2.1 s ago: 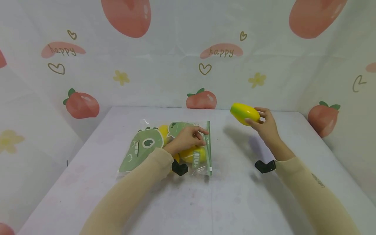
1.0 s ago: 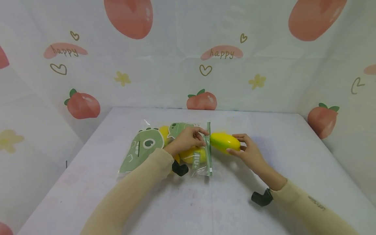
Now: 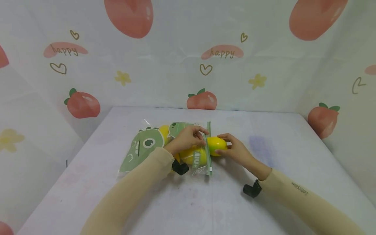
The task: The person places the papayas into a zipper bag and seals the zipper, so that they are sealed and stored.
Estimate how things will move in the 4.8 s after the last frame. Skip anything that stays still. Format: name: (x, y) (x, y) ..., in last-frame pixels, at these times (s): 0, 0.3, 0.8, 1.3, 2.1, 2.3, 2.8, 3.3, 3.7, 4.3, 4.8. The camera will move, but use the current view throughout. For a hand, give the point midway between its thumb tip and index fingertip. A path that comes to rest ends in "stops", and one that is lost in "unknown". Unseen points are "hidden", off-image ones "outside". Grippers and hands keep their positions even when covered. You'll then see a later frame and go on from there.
yellow-green papaya: (213, 146) (210, 144) (207, 141) (206, 140) hidden hidden hidden hidden hidden hidden hidden
right hand: (216, 144) (214, 143) (212, 142) (209, 142) (205, 142) (205, 142) (212, 139) (221, 139) (223, 149) (212, 171) (210, 172)

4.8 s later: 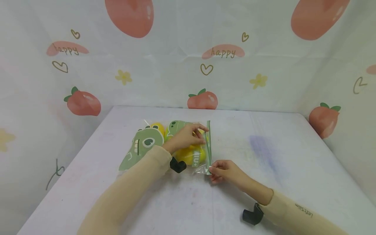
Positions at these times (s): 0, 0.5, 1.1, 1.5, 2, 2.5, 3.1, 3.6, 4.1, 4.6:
left hand: (206, 138) (204, 146) (206, 185) (203, 180) (202, 175) (204, 177) (200, 178) (201, 183) (203, 181) (208, 182)
right hand: (207, 174) (207, 174) (208, 174) (208, 174) (208, 175) (207, 168) (205, 145) (208, 124) stops

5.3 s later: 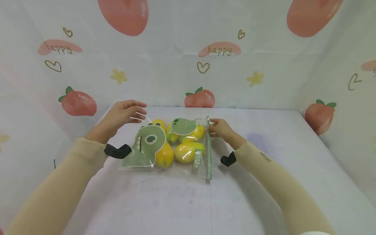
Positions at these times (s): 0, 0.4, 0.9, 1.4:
yellow-green papaya: (193, 134) (193, 135) (195, 136) (210, 135)
clear zipper bag with green dinosaur print: (167, 144) (168, 144) (170, 145) (188, 147)
left hand: (141, 107) (124, 116) (131, 129) (133, 132)
right hand: (207, 124) (208, 133) (211, 137) (227, 137)

